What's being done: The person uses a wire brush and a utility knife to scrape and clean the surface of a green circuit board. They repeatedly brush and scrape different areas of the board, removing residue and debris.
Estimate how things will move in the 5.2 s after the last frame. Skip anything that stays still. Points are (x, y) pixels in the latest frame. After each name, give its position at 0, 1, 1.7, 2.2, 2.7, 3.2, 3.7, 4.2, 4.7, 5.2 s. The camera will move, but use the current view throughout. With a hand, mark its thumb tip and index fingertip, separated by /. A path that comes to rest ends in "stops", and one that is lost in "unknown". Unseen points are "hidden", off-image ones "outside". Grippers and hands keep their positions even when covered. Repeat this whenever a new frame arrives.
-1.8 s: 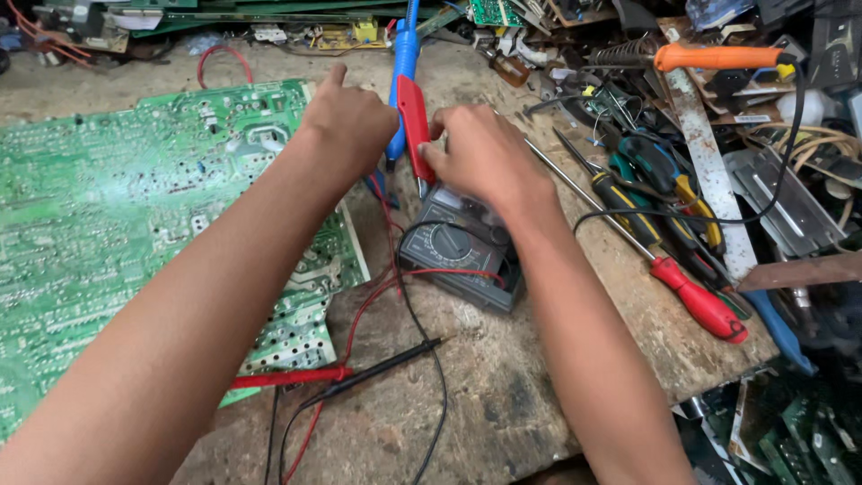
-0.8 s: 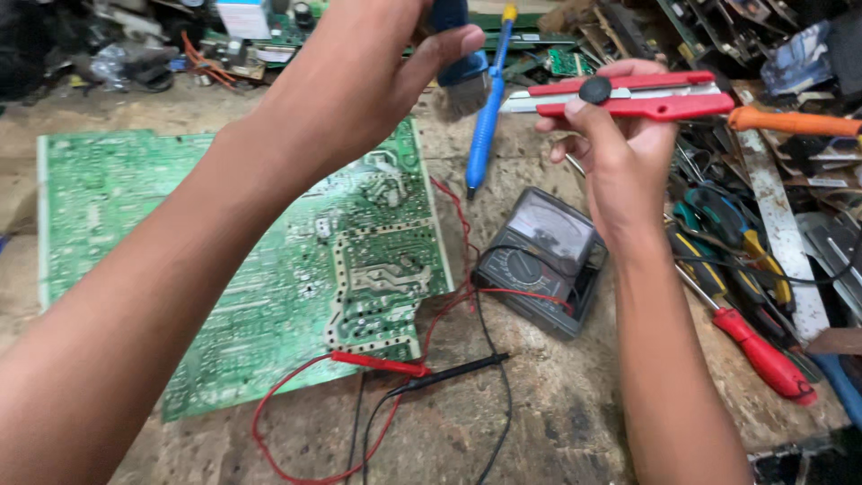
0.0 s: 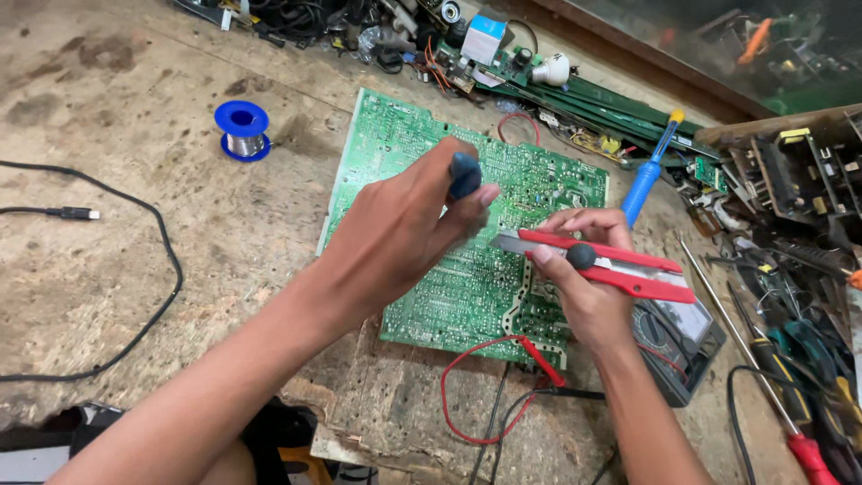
red utility knife: (599, 265) (529, 257) (527, 260) (544, 267) (554, 266) (560, 276) stops
blue-handled brush: (463, 182) (354, 190) (323, 165) (335, 173) (347, 187) (284, 183) (362, 246) stops
left hand: (493, 199)/(468, 191) (398, 234)/(372, 191) (376, 202)/(353, 170) (387, 221)/(366, 181) (397, 227)/(386, 208) (371, 190)/(334, 174) (421, 262)/(392, 249) (417, 263)/(393, 245) (420, 264)/(394, 251) (420, 265)/(394, 252)
right hand: (540, 248)/(571, 230) (468, 253)/(479, 236) (468, 263)/(480, 244) (490, 257)/(501, 242) (499, 253)/(515, 240) (502, 258)/(515, 250) (500, 267)/(493, 259) stops

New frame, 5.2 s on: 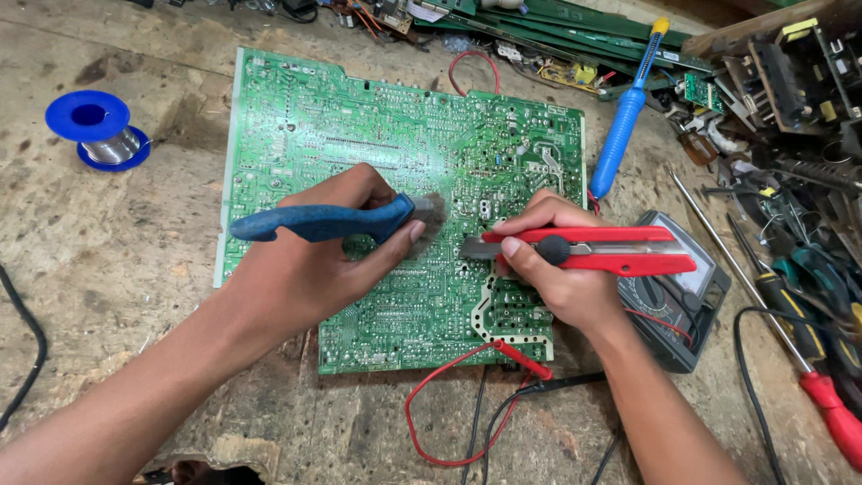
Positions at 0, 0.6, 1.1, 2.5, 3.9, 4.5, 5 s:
red utility knife: (582, 251) (579, 255) (580, 255) (606, 242) (606, 256) (597, 277) (592, 278)
blue-handled brush: (339, 222) (343, 222) (344, 224) (358, 209) (377, 224) (374, 223) (373, 189)
left hand: (418, 238)/(385, 224) (416, 238)/(383, 224) (418, 242)/(386, 228) (428, 195)/(385, 201) (442, 242)/(412, 229) (432, 240)/(407, 231) (442, 201)/(409, 198)
right hand: (506, 237)/(500, 231) (502, 238)/(497, 231) (507, 234)/(499, 229) (536, 220)/(531, 216) (532, 240)/(524, 231) (520, 256)/(515, 248) (520, 250)/(516, 244)

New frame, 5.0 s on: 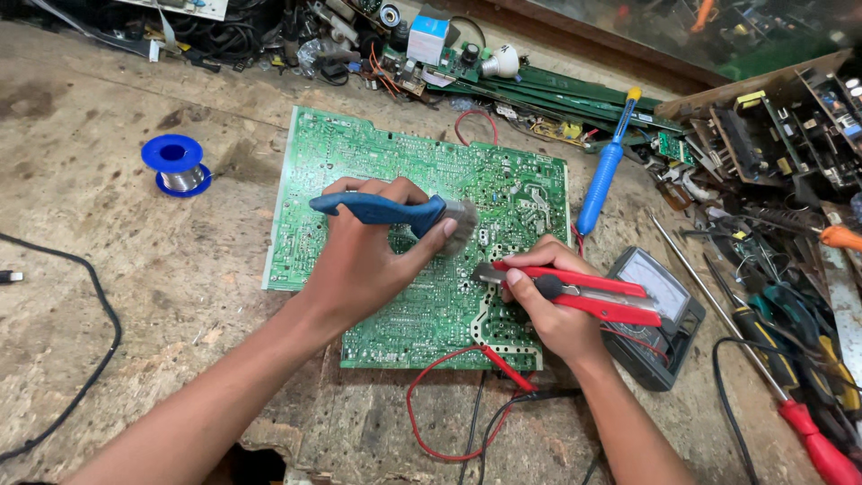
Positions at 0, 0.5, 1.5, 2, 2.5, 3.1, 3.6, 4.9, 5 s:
red utility knife: (570, 291) (554, 272) (558, 273) (565, 269) (564, 266) (558, 265) (558, 267) (562, 259) (561, 259)
right hand: (510, 268)/(508, 263) (498, 243)/(498, 234) (505, 247)/(501, 235) (507, 248)/(504, 241) (503, 249)/(501, 240) (502, 244)/(501, 234) (504, 246)/(503, 235) (504, 242)/(502, 230) (506, 239)/(500, 229)

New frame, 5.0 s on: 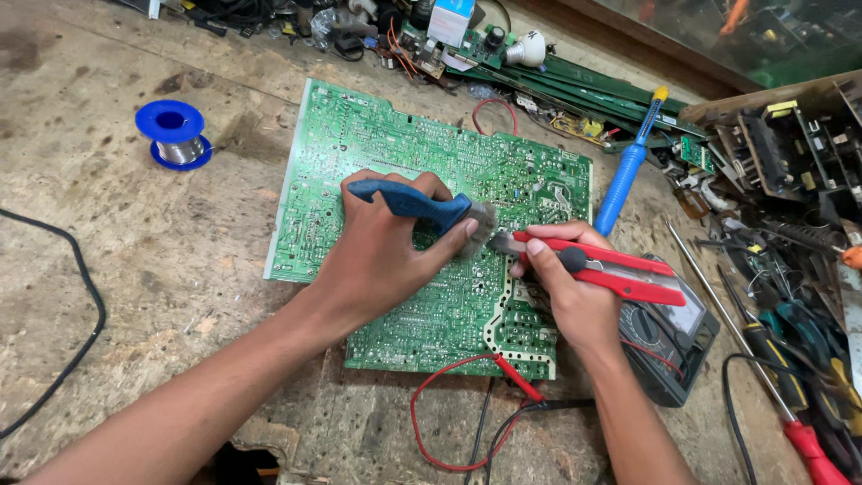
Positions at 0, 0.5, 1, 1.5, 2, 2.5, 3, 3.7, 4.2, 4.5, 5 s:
red utility knife: (590, 265) (590, 269) (634, 272) (656, 272) (630, 289) (592, 290) (592, 291) (618, 295) (616, 290) (627, 287) (628, 292)
blue-handled brush: (423, 206) (423, 205) (432, 185) (372, 170) (386, 182) (418, 213) stops
left hand: (471, 227)/(444, 219) (472, 226)/(445, 218) (497, 198)/(469, 188) (438, 195)/(401, 188) (456, 207)/(423, 199) (471, 237)/(446, 224) stops
right hand: (531, 240)/(524, 228) (528, 242)/(525, 234) (584, 242)/(588, 236) (613, 232)/(612, 221) (572, 252)/(581, 236) (529, 263)/(532, 245) (530, 263)/(535, 247) (556, 261)/(556, 252) (556, 260)/(556, 256) (569, 258)/(565, 253) (562, 264)/(562, 264)

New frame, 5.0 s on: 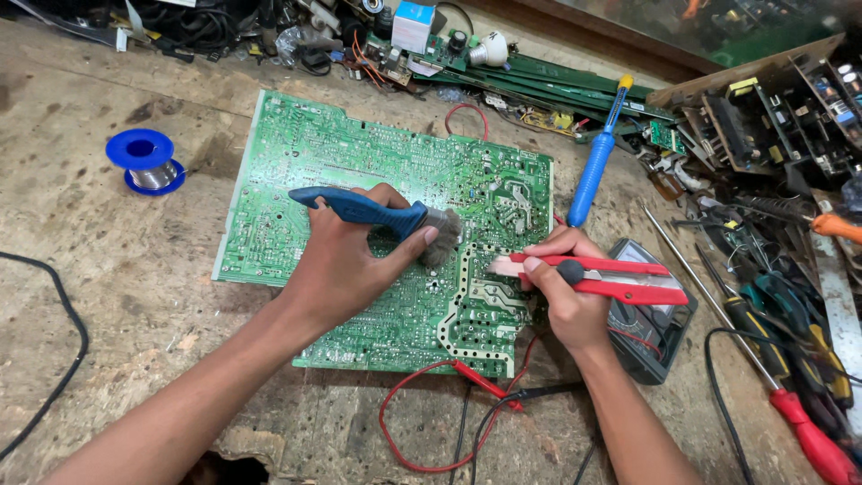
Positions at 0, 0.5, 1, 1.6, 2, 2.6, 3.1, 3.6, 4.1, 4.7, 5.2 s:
red utility knife: (591, 276) (597, 273) (599, 273) (597, 269) (590, 275) (601, 269) (606, 267) (622, 263) (590, 275) stops
blue-handled brush: (379, 214) (376, 213) (378, 215) (375, 214) (377, 213) (376, 214) (388, 219) (441, 220) (390, 221) (397, 222) (397, 223)
left hand: (429, 234)/(407, 227) (431, 235)/(405, 228) (430, 234)/(407, 228) (429, 232)/(406, 226) (430, 232)/(408, 227) (431, 235)/(406, 227) (451, 236)/(428, 227) (487, 237)/(459, 228) (451, 238)/(422, 228) stops
right hand: (528, 255)/(528, 254) (535, 248)/(536, 248) (537, 249)/(538, 249) (532, 253)/(533, 253) (530, 253)/(531, 250) (540, 250)/(539, 249) (545, 249)/(544, 248) (565, 241)/(562, 239) (529, 257)/(527, 249) (527, 260)/(528, 252) (528, 263)/(528, 256)

